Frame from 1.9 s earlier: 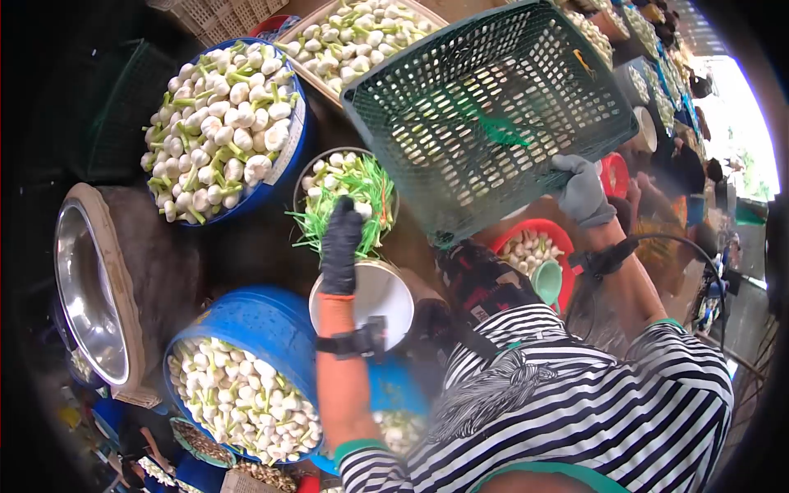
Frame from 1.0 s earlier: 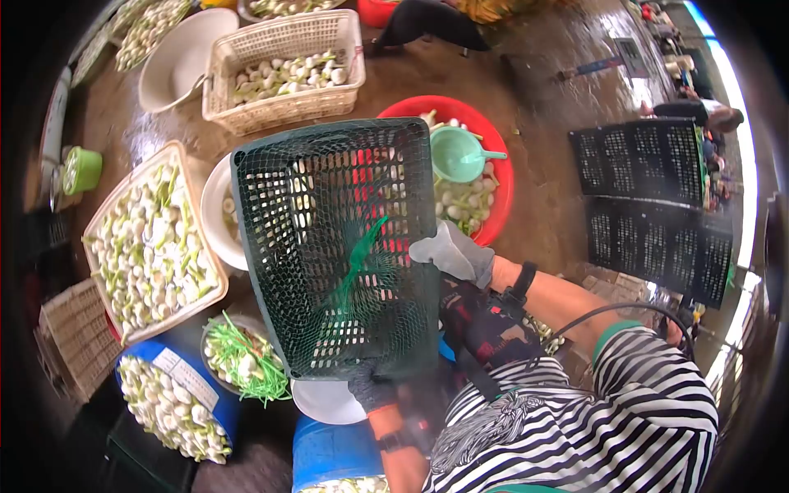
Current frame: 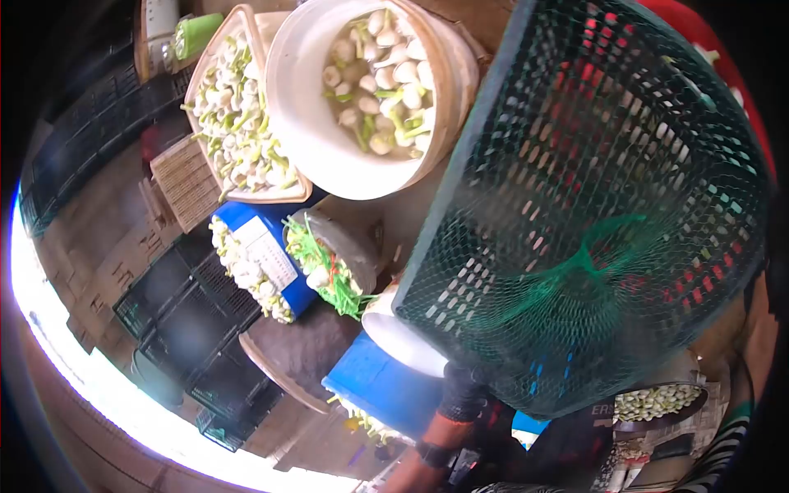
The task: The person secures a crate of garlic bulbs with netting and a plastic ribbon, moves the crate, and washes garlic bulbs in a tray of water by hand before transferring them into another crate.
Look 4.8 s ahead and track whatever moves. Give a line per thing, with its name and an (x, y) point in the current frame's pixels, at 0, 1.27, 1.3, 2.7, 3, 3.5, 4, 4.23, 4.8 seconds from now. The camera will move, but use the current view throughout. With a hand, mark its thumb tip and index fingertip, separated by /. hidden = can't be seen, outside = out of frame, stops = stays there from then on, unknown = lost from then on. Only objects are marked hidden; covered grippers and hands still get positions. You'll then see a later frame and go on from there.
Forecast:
dark green plastic crate with netting: (586, 210) (278, 127) (273, 132) (279, 170) stops
mint green colander scoop: hidden (127, 144) (144, 138) hidden hidden hidden hidden hidden hidden
left hand: (486, 368)/(483, 351) (309, 278)/(331, 262) (306, 280)/(329, 263) (243, 187)/(246, 200) (250, 187)/(249, 199) stops
right hand: (722, 253)/(735, 230) (110, 333)/(94, 274) (124, 315)/(110, 259) (183, 170)/(182, 157) (209, 186)/(207, 183) (247, 168)/(246, 160) (234, 172)/(237, 165) (231, 163)/(223, 163) (218, 187)/(216, 183)

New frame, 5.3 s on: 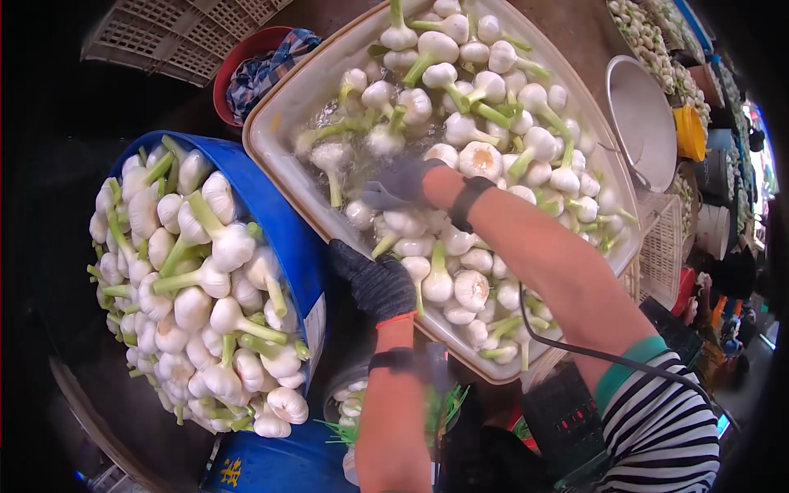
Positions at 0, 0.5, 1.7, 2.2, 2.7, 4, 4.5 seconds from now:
garlic bulb with brownish base: hidden hidden hidden (500, 182) (500, 182) (505, 200) (508, 206)
left hand: (380, 262)/(332, 244) (381, 257)/(333, 243) (379, 253)/(330, 242) (469, 283)/(425, 261) (409, 204)/(402, 200) (451, 196)/(418, 173) (506, 221)/(488, 222)
right hand: (371, 203)/(379, 192) (404, 158)/(406, 137) (416, 223)/(419, 179) (515, 272)/(505, 264) (540, 229)/(539, 217) (514, 184)/(504, 177) (523, 203)/(517, 190)

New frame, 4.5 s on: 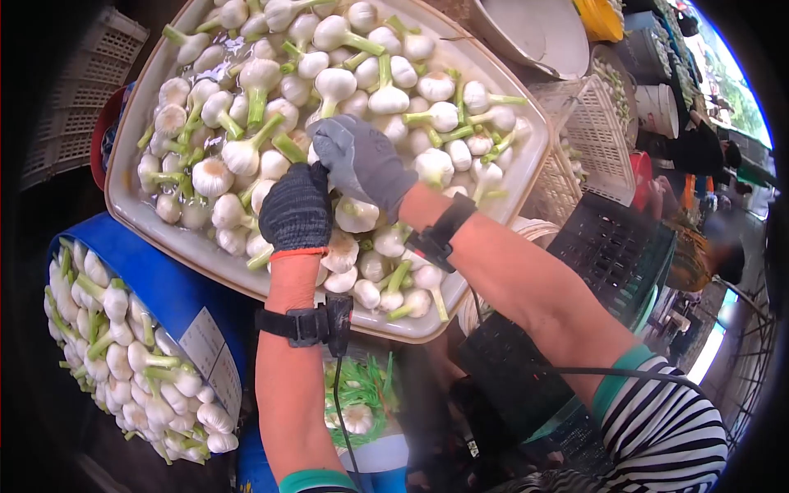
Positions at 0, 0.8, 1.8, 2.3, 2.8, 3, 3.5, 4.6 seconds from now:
garlic bulb with brownish base: (320, 154) (338, 152) (338, 152) (338, 152) (338, 152) (338, 152) (338, 152) hidden
garlic bulb with brownish base: hidden hidden (462, 198) (408, 232) (416, 254) (372, 248) hidden hidden
left hand: (323, 171)/(309, 180) (238, 308)/(218, 299) (477, 211)/(442, 173) (374, 211)/(392, 202) (417, 250)/(407, 233) (363, 262)/(342, 246) (354, 238)/(330, 234) (256, 150)/(221, 130)
right hand: (317, 145)/(313, 134) (459, 129)/(456, 127) (471, 209)/(449, 162) (425, 253)/(403, 202) (410, 230)/(404, 219) (388, 179)/(378, 152) (362, 190)/(361, 159) (277, 135)/(273, 90)

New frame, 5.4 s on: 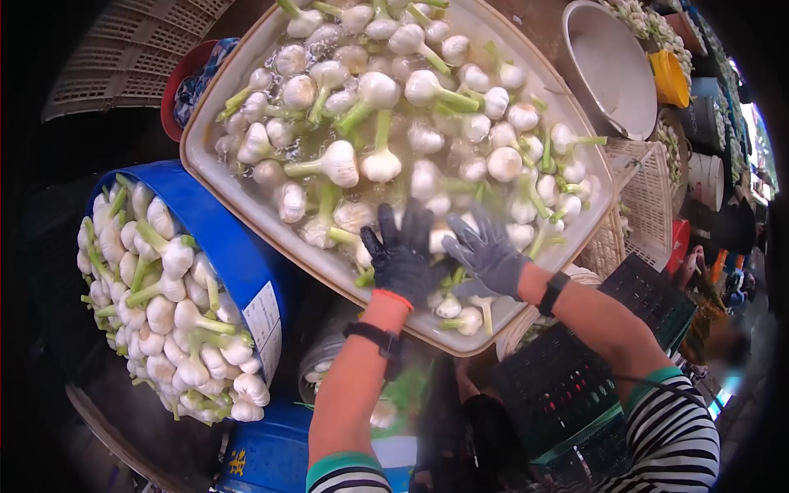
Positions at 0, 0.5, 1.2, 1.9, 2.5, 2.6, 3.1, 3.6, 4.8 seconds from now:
green garlic stalk scraps: hidden hidden hidden hidden hidden hidden (299, 147) (282, 261) (338, 232)
left hand: (452, 263)/(425, 210) (418, 240)/(405, 221) (446, 204)/(420, 162) (435, 231)/(432, 220) (322, 197)/(286, 176) (322, 197)/(286, 179) (322, 198)/(289, 183) (303, 222)/(300, 205) (342, 223)/(324, 216)
right hand: (460, 268)/(442, 238) (469, 243)/(455, 217) (493, 204)/(486, 189) (478, 227)/(478, 221) (375, 103)/(367, 73) (377, 105)/(365, 79) (330, 130)/(308, 126) (337, 236)/(325, 183) (263, 92)/(277, 74)

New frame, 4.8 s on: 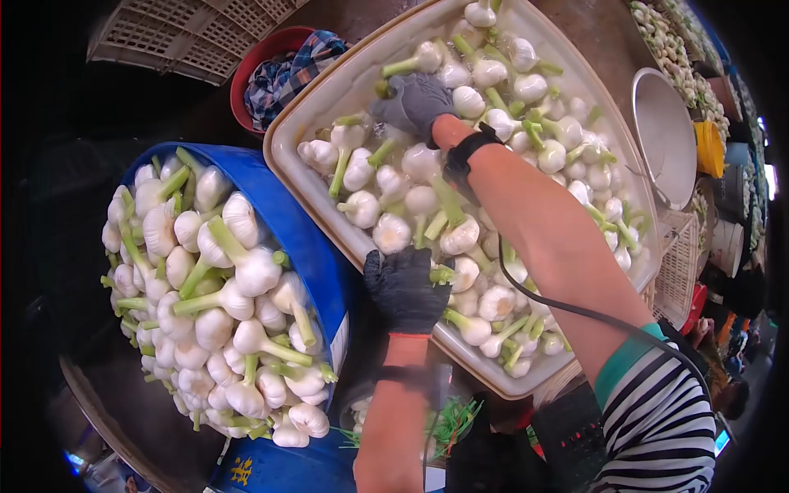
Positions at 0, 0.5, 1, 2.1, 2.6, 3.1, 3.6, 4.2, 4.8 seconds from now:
green garlic stalk scraps: (440, 275) (441, 272) (440, 274) (429, 269) (428, 265) (411, 312) hidden hidden hidden
handful of white garlic bulbs: hidden (429, 165) (429, 165) (429, 165) (429, 156) (464, 301) (475, 445) outside (492, 486)
left hand: (446, 267)/(427, 256) (444, 272)/(427, 257) (439, 264)/(424, 254) (427, 269)/(408, 238) (430, 267)/(411, 238) (444, 324)/(446, 305) (494, 456)/(499, 436) outside outside/(509, 490)
right hand: (378, 105)/(392, 89) (471, 58)/(479, 49) (488, 43)/(502, 44) (406, 118)/(402, 101) (421, 165)/(404, 152) (514, 350)/(510, 325) (495, 454)/(485, 449) outside (502, 489)/(499, 482)

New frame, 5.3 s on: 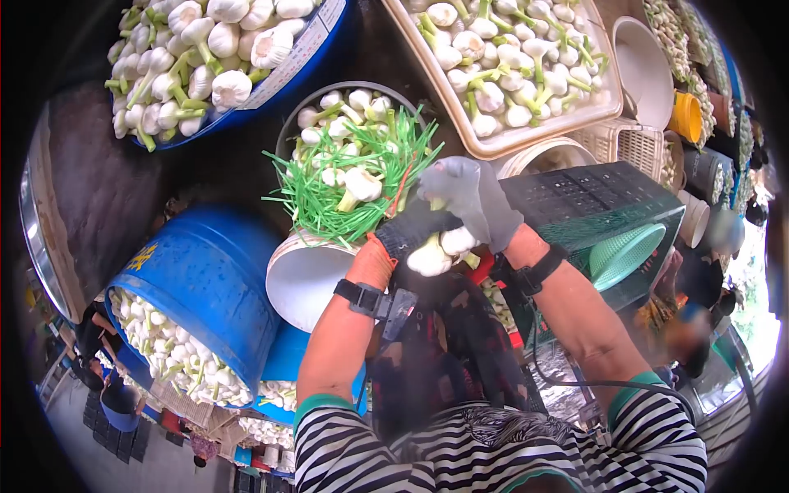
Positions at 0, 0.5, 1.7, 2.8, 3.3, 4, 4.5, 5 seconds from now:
handful of white garlic bulbs: (441, 249) (404, 195) (410, 180) (420, 175) (425, 198) (463, 181) (435, 208) (440, 202)
left hand: (454, 218)/(461, 209) (381, 181)/(394, 172) (389, 177)/(391, 179) (393, 149)/(397, 159) (441, 182)/(426, 195) (472, 175)/(468, 173) (437, 192)/(441, 194) (439, 190)/(441, 191)
right hand: (431, 177)/(427, 180) (435, 181)/(430, 155) (445, 148)/(445, 120) (456, 152)/(455, 142) (508, 76)/(506, 73) (532, 62)/(516, 59) (531, 32)/(543, 20) (490, 89)/(495, 87)

